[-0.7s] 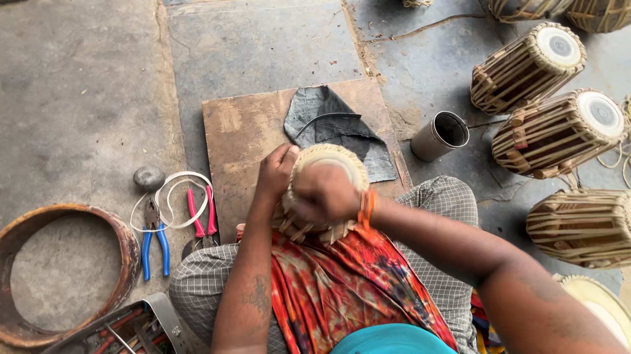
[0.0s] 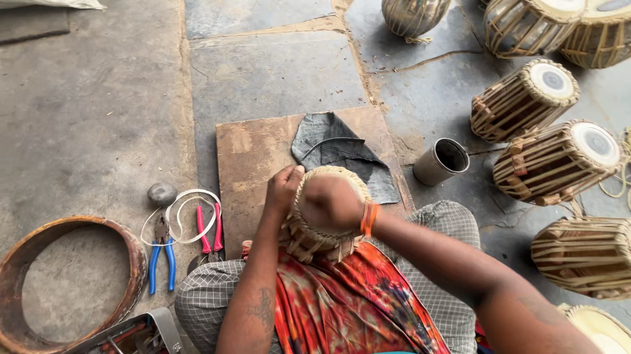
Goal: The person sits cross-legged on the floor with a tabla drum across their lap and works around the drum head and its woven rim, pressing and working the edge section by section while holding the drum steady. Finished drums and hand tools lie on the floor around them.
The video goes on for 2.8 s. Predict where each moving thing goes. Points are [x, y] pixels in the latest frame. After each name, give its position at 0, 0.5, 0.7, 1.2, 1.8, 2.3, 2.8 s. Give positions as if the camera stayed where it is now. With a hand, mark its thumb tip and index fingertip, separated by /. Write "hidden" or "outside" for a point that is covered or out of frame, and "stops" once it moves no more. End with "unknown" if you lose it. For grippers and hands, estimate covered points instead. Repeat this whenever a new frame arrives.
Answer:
left hand: [299, 167]/[299, 174] [300, 170]/[297, 173] [309, 171]/[315, 164] [307, 172]/[311, 170] [303, 170]/[305, 174] stops
right hand: [310, 196]/[319, 190] [301, 209]/[311, 203] [303, 194]/[312, 194] [305, 230]/[305, 218] [303, 199]/[310, 191] [293, 213]/[303, 203] [303, 216]/[300, 201]

